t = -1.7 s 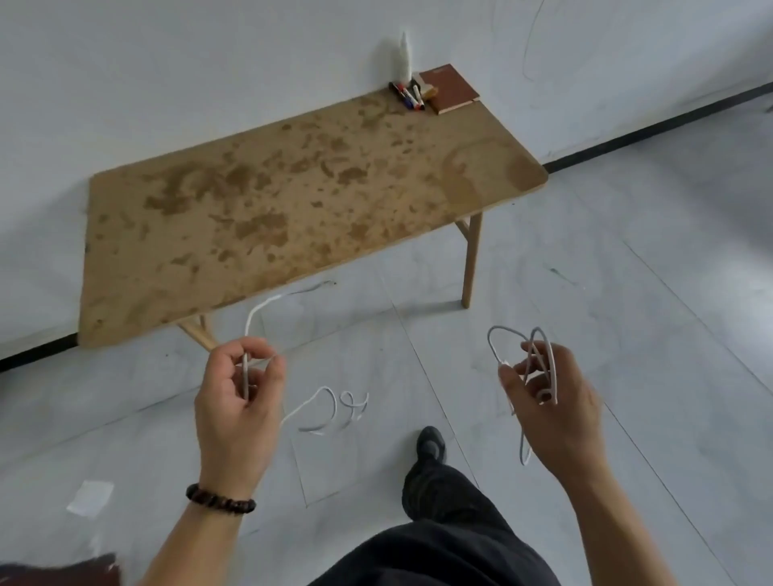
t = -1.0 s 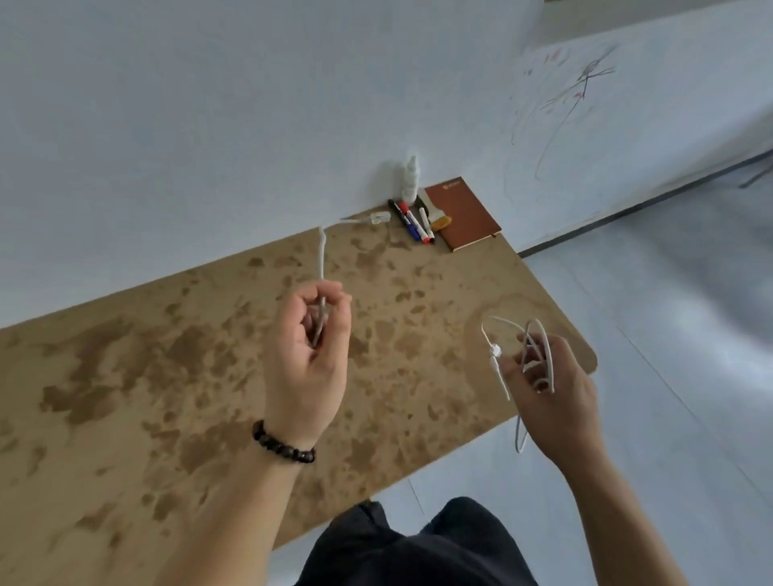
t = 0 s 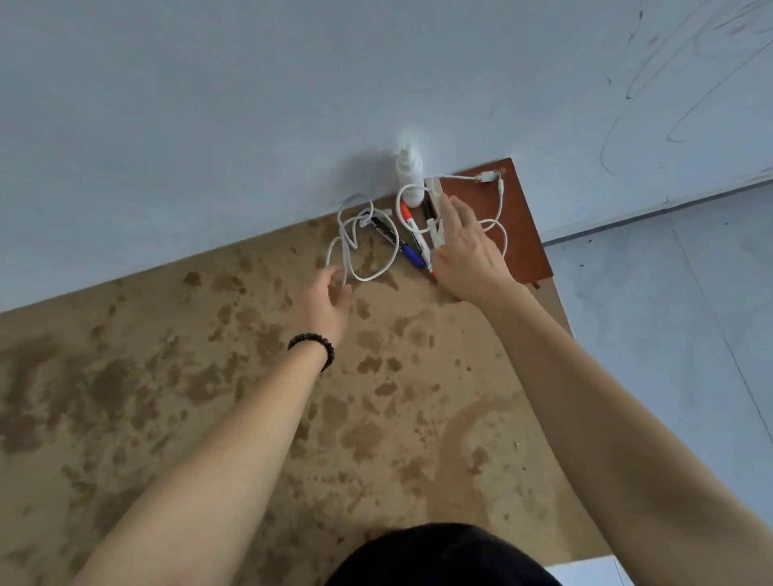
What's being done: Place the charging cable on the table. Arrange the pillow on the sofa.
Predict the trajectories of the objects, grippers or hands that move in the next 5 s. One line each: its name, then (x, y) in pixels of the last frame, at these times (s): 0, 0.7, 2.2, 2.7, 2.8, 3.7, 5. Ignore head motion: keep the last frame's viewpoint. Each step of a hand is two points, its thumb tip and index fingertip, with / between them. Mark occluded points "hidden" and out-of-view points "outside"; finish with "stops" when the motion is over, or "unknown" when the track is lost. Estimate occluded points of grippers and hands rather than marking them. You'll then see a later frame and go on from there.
white charging cable: (360, 239) (394, 245) (394, 245) hidden hidden hidden hidden
white charging cable: (453, 205) (459, 222) (459, 222) hidden hidden hidden hidden
left hand: (345, 282)/(342, 268) (399, 271)/(368, 259) outside outside outside outside outside
right hand: (444, 245)/(443, 192) (464, 278)/(491, 249) outside outside outside outside outside

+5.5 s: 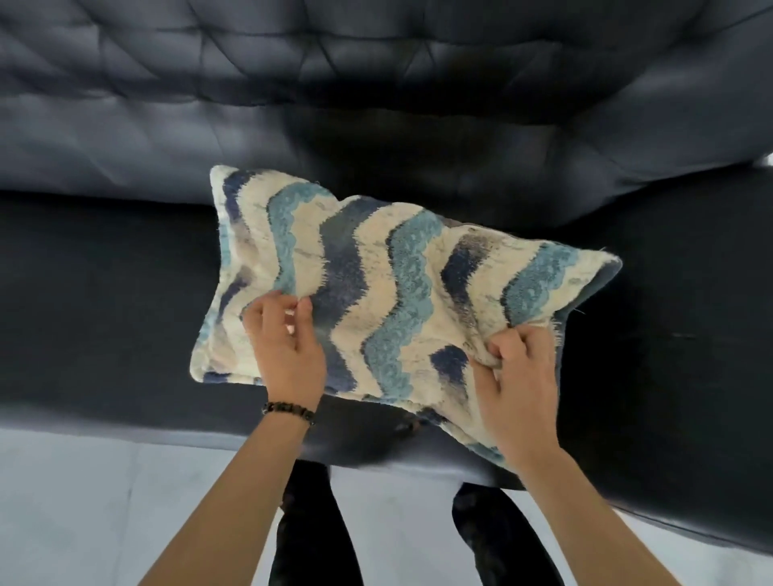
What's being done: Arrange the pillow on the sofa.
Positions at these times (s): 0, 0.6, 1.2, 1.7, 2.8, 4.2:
wavy-striped pillow: (393, 302) (253, 199) (266, 212) (262, 186) (346, 187) (346, 187)
left hand: (302, 302)/(303, 304) (190, 211)/(198, 215) (231, 158)/(219, 124) (225, 125)/(201, 118) unknown
right hand: (474, 361)/(489, 358) (357, 246)/(365, 242) (357, 178)/(391, 146) (348, 145)/(392, 140) outside unknown

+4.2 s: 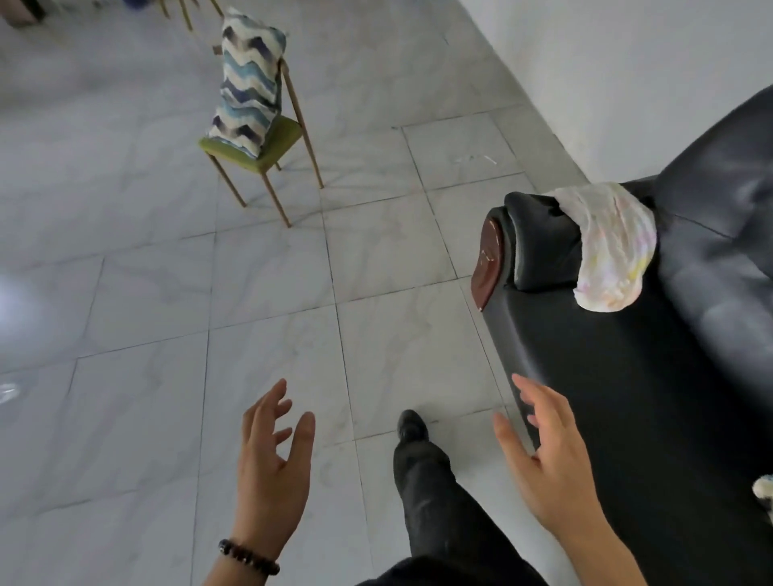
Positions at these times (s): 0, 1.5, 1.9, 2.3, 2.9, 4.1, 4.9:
wavy-striped pillow: (248, 85) (248, 85) (248, 85) (252, 77) outside (268, 141) (656, 306)
left hand: (307, 415)/(288, 380) (172, 0)/outside (207, 9)/(201, 22) (229, 22)/(226, 38) outside (225, 8)/(249, 17) (635, 179)/(628, 195)
right hand: (498, 419)/(512, 377) outside (256, 18)/(280, 8) (238, 30)/(256, 41) outside (191, 119)/(212, 135) (676, 348)/(652, 362)

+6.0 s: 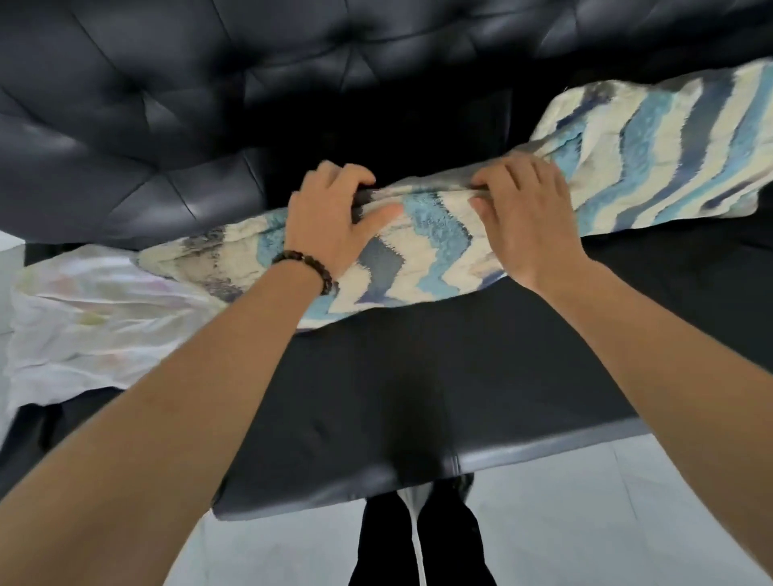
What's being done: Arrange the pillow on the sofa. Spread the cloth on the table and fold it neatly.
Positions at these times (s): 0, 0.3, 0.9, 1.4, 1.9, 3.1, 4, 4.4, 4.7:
wavy-striped pillow: (380, 248) (380, 216) (372, 205) (379, 220) (383, 189) (421, 190) stops
white cloth with pastel stripes: (103, 324) (103, 324) (103, 324) (103, 324) (103, 324) (148, 329) (170, 452) outside hidden
left hand: (400, 209)/(369, 183) (330, 229)/(305, 181) (348, 269)/(277, 233) (335, 272)/(251, 280) (317, 273)/(257, 264) (81, 420)/(87, 416) (152, 539)/(145, 527) unknown
right hand: (480, 202)/(484, 181) (440, 208)/(437, 166) (410, 259)/(455, 205) (415, 254)/(497, 242) (421, 246)/(476, 221) (153, 387)/(159, 355) (305, 481)/(319, 482) unknown

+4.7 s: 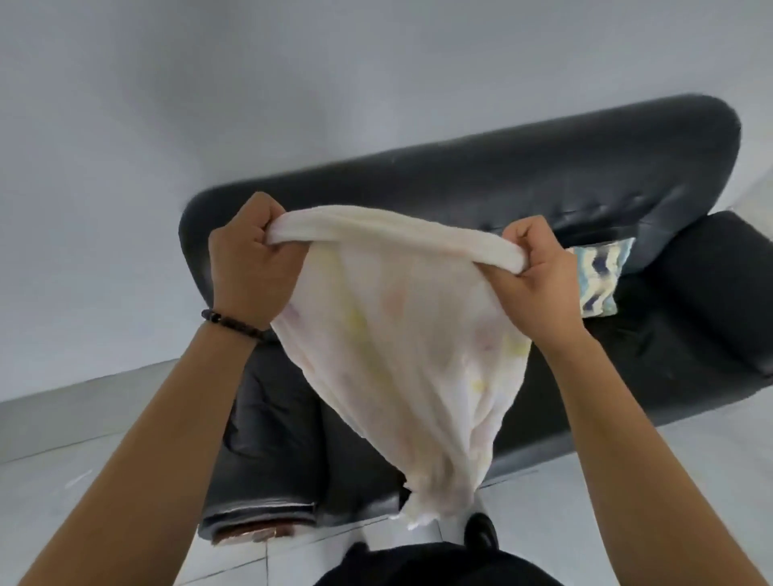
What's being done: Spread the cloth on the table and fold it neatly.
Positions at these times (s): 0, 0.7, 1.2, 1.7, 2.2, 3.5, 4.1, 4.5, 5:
white cloth with pastel stripes: (405, 338) (657, 528) hidden outside hidden outside hidden hidden hidden
left hand: (293, 227)/(286, 239) (630, 347)/(579, 369) unknown
right hand: (471, 250)/(501, 253) outside unknown

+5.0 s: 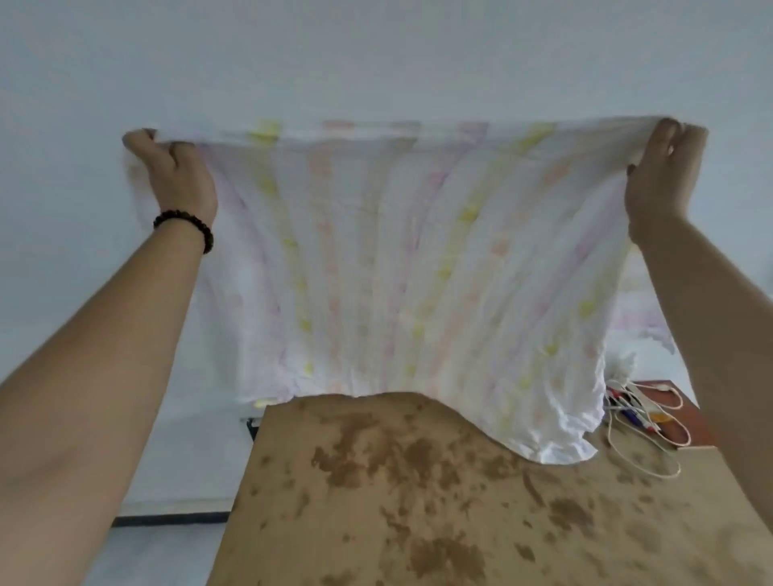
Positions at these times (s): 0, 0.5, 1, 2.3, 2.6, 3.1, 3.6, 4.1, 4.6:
white cloth with pastel stripes: (417, 272) (388, 453) (402, 526) (415, 544) (410, 529) (411, 559) (431, 532) (483, 509) (510, 557)
left hand: (169, 159)/(164, 145) (196, 536)/(201, 526) outside outside outside outside outside outside outside
right hand: (668, 124)/(657, 145) (565, 496)/(566, 498) outside outside outside outside outside/(611, 582) outside/(629, 570) outside

